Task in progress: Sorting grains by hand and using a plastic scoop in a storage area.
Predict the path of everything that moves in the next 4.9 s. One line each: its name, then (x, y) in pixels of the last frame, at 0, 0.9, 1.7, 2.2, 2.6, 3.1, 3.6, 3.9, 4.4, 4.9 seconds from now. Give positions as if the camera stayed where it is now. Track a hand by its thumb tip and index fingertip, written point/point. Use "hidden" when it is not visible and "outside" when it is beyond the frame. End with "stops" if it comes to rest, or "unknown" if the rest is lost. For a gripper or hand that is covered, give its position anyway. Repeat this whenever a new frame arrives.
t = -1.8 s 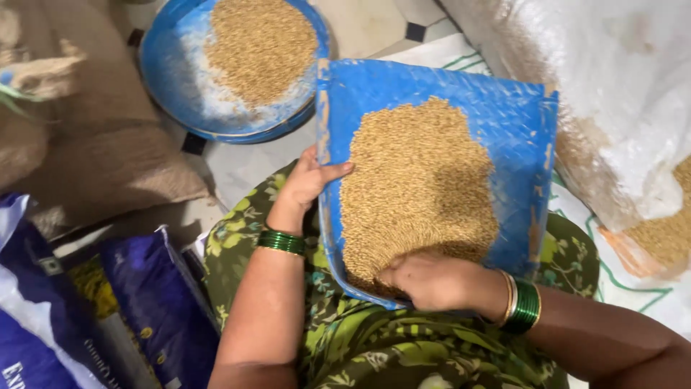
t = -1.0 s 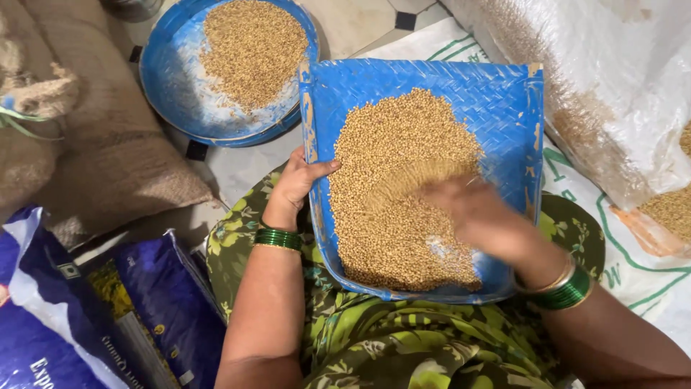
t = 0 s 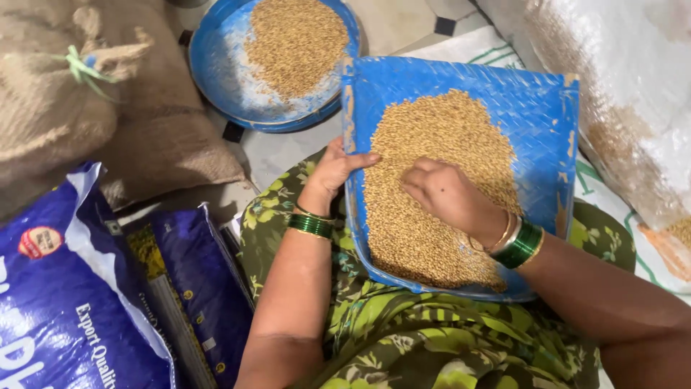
right hand: (405, 191)/(403, 183) (377, 162)/(376, 166) (376, 228)/(381, 226) (381, 220)/(380, 220) (376, 212)/(377, 212) (388, 180)/(391, 183) (392, 162)/(389, 168) (392, 164)/(390, 169) (425, 132)/(422, 125) (415, 249)/(385, 232)

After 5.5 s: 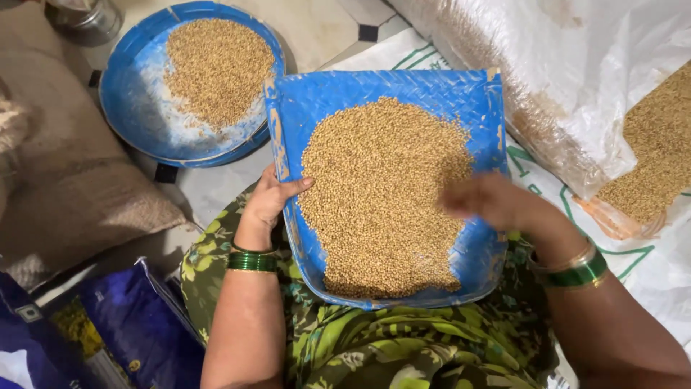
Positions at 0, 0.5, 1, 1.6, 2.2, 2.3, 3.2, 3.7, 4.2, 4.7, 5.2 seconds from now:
left hand: (311, 181)/(308, 163) (310, 179)/(309, 161) (307, 177)/(302, 156) (306, 177)/(302, 152) (305, 178)/(299, 152) (306, 178)/(300, 153) (308, 177)/(302, 153) (308, 176)/(303, 153) (307, 176)/(303, 152) (309, 176)/(302, 151) (308, 179)/(307, 156)
right hand: (455, 206)/(443, 207) (440, 187)/(404, 175) (390, 165)/(370, 151) (357, 193)/(352, 187) (348, 205)/(351, 203) (358, 212)/(371, 212) (386, 183)/(388, 184) (343, 203)/(341, 195) (360, 181)/(356, 179) (364, 188)/(368, 188) (417, 118)/(417, 92)

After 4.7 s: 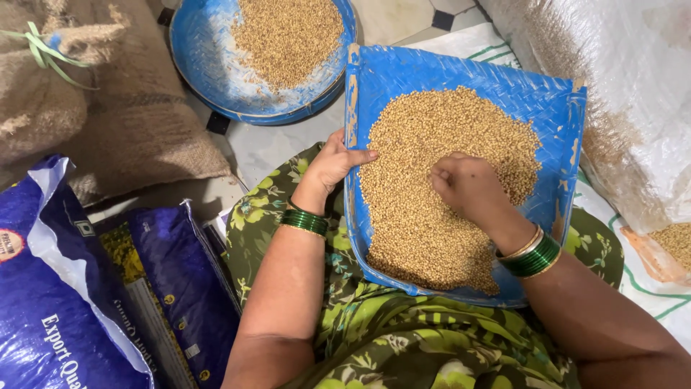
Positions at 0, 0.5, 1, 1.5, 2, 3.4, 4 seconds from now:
right hand: (431, 178)/(434, 178) (506, 117)/(513, 90) (452, 184)/(433, 179) (451, 144)/(446, 141) (487, 211)/(484, 189) (470, 213)/(443, 187) (414, 212)/(388, 182)

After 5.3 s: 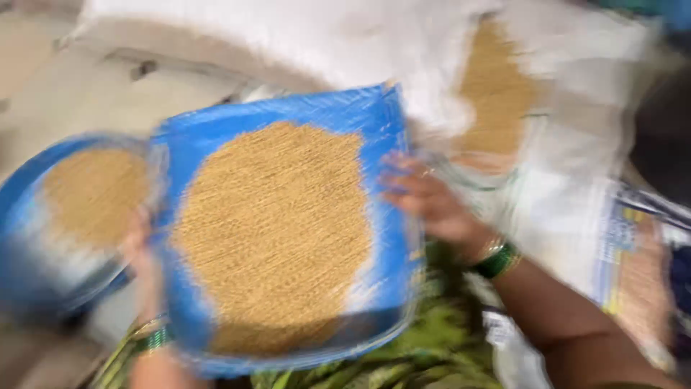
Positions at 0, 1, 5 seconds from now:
blue plastic winnowing scoop: (286, 229) hidden (536, 118)
left hand: (177, 212)/(191, 205) (176, 171)/(193, 185) unknown

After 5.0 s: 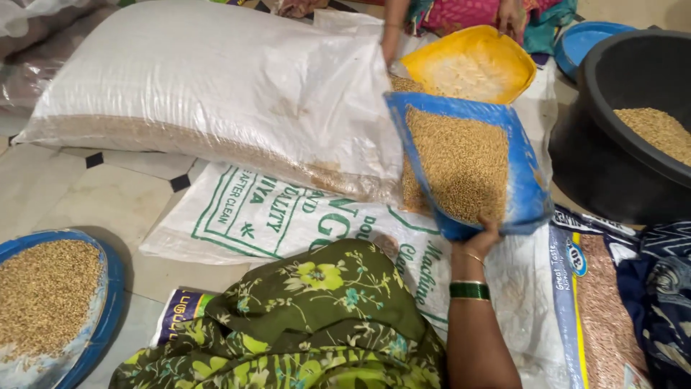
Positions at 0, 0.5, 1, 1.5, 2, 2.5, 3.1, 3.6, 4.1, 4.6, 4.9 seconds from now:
blue plastic winnowing scoop: (469, 164) (320, 167) (157, 312) (190, 322) (185, 248) (184, 237) (167, 261) (127, 354) (102, 366) stops
right hand: (483, 219)/(495, 209) (375, 240)/(381, 213) (311, 231)/(280, 228) (267, 261)/(266, 259) (247, 211)/(249, 207) (268, 223)/(268, 217) (248, 279)/(242, 261) (147, 355)/(163, 344) outside (105, 320)/(81, 342) (131, 366)/outside

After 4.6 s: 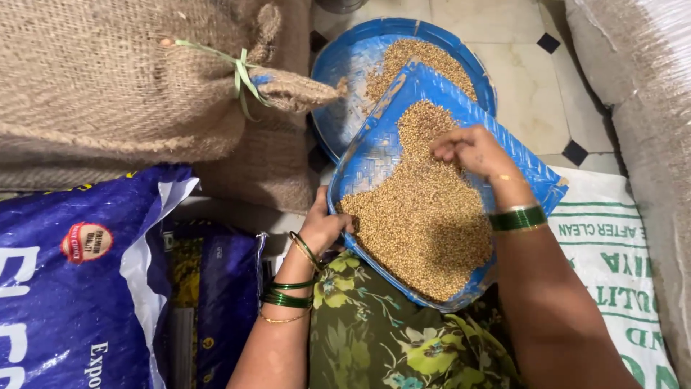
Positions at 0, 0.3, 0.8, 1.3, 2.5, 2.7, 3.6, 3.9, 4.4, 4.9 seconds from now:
blue plastic winnowing scoop: (437, 184) (439, 180) (440, 182) (438, 188) (426, 198) (424, 192) (421, 182) (424, 181) stops
left hand: (352, 220)/(343, 191) (353, 220)/(344, 190) (354, 223)/(345, 191) (351, 225)/(342, 193) (345, 222)/(331, 198) (346, 220)/(332, 195) (344, 216)/(331, 190) stops
right hand: (458, 148)/(432, 139) (430, 196)/(407, 196) (427, 168)/(401, 162) (455, 145)/(438, 133) (394, 132)/(386, 128) (425, 90)/(415, 73) (456, 174)/(444, 187) (439, 142)/(415, 135) (439, 152)/(415, 156) (404, 177)/(380, 178)

